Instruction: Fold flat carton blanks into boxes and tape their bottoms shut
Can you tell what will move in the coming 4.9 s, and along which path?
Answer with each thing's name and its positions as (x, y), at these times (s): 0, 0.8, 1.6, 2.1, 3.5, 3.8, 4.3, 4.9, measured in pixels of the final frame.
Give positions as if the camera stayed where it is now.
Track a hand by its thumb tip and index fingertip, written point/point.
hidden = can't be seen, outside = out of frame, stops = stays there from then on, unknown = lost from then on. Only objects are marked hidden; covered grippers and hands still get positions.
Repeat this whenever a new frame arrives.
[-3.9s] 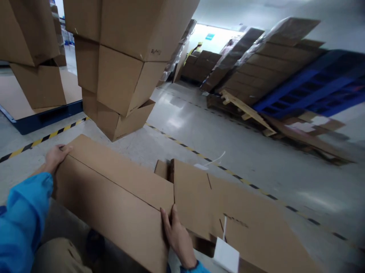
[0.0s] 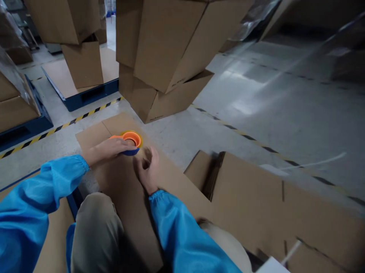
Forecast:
long brown cardboard box: (134, 186) (132, 180) (145, 194) (139, 198) (139, 198) (139, 198) (139, 188) (130, 179)
orange and blue tape dispenser: (129, 143) (127, 141) (114, 131) (108, 129) (120, 144) (119, 142) (119, 138) (123, 150)
left hand: (125, 150)/(138, 150) (107, 124)/(102, 127) (101, 118)/(105, 122) (105, 114)/(104, 120) (99, 106)/(98, 113) (102, 115)/(102, 122) (108, 122)/(104, 130) (119, 120)/(114, 120)
right hand: (137, 159)/(145, 149) (124, 151)/(128, 148) (105, 135)/(112, 141) (101, 130)/(108, 138) (111, 143)/(116, 152) (110, 140)/(115, 150) (111, 136)/(116, 146) (115, 149)/(122, 158)

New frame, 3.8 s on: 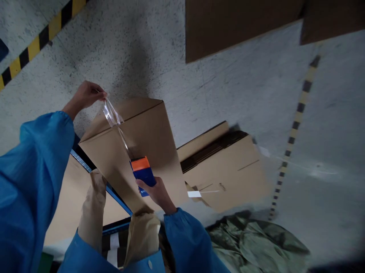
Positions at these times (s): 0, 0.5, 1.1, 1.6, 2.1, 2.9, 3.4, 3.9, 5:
long brown cardboard box: (137, 150) (141, 149) (134, 148) (126, 140) (121, 127) (139, 144) (147, 145) (129, 130) (141, 143)
orange and blue tape dispenser: (143, 174) (145, 173) (146, 181) (159, 193) (162, 189) (180, 225) (172, 204) (162, 192) (146, 223)
left hand: (108, 95)/(105, 98) (120, 106)/(108, 102) (143, 120)/(132, 105) (164, 126)/(153, 103) (168, 159)/(171, 145) (185, 162)/(183, 141) (190, 168)/(190, 150) (174, 192)/(174, 181) (150, 202)/(146, 205)
right hand: (135, 180)/(139, 186) (136, 180)/(141, 186) (140, 187)/(146, 193) (153, 197)/(157, 202) (159, 196)/(159, 189) (178, 231)/(177, 229) (168, 203)/(166, 204) (160, 189)/(155, 191) (138, 236)/(148, 239)

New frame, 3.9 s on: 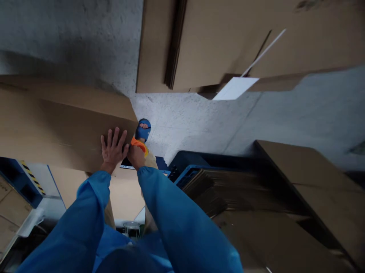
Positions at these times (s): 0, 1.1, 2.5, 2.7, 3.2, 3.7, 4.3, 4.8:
long brown cardboard box: (63, 125) (62, 130) (62, 130) (62, 130) (62, 130) (56, 130) (65, 125) (71, 126)
orange and blue tape dispenser: (138, 147) (49, 199) (58, 171) (64, 165) (66, 162) (65, 158) (143, 180) (157, 170)
left hand: (128, 143)/(125, 132) (28, 186)/(33, 187) outside outside/(15, 126) outside (35, 134)/(32, 118) (40, 127)/(24, 112) (43, 124)/(20, 109)
right hand: (126, 148)/(131, 151) (42, 210)/(55, 209) (52, 181)/(63, 185) (59, 174)/(69, 178) (61, 169)/(71, 172) (57, 166)/(71, 164) (136, 187)/(145, 180) (153, 179)/(161, 173)

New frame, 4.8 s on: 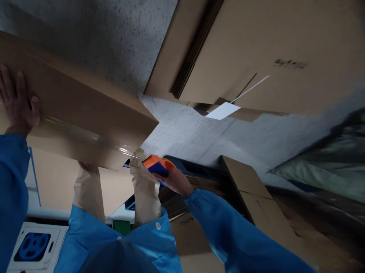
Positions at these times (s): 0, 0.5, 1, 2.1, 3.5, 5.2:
long brown cardboard box: (71, 110) (76, 108) (57, 109) (77, 123) (77, 123) (76, 127)
orange and blue tape dispenser: (158, 167) (146, 154) (148, 152) outside outside hidden
left hand: (47, 99)/(17, 73) (73, 107)/(51, 91) (112, 129)/(104, 115) outside/(5, 192) outside/(8, 157) (12, 146)/(26, 141)
right hand: (154, 175)/(160, 170) (138, 158)/(146, 159) (139, 151)/(146, 153) outside outside unknown

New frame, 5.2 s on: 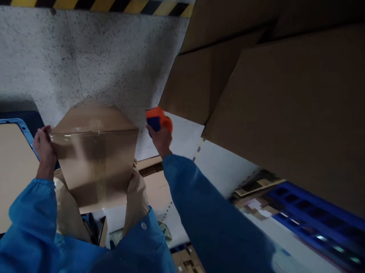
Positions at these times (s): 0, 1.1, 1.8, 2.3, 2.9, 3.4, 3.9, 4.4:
long brown cardboard box: (97, 159) (98, 159) (100, 158) (96, 160) (96, 159) (89, 162) (76, 169) (83, 167)
orange and blue tape dispenser: hidden (104, 171) (104, 171) (104, 171) (104, 171) (104, 171) (81, 163) (111, 172)
left hand: (41, 127)/(50, 127) (64, 133)/(61, 132) (58, 131)/(60, 124) (88, 141)/(90, 133) (82, 127)/(77, 121) (84, 110)/(80, 107) (75, 108)/(73, 99) (82, 192)/(88, 179)

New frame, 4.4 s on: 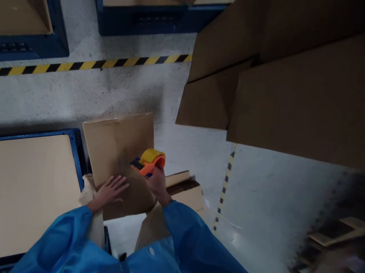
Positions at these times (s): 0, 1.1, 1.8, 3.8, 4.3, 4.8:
long brown cardboard box: (121, 163) (203, 195) (203, 195) hidden (165, 162) (163, 171)
orange and blue tape dispenser: (149, 163) outside (188, 254) (143, 215) (155, 226) (175, 194)
left hand: (118, 189)/(124, 177) (190, 267)/(169, 258) (194, 240)/(185, 229) unknown
right hand: (138, 171)/(141, 166) outside/(150, 271) (179, 249)/(168, 250) (144, 207)/(138, 207) (163, 217)/(153, 212) (160, 209)/(154, 206)

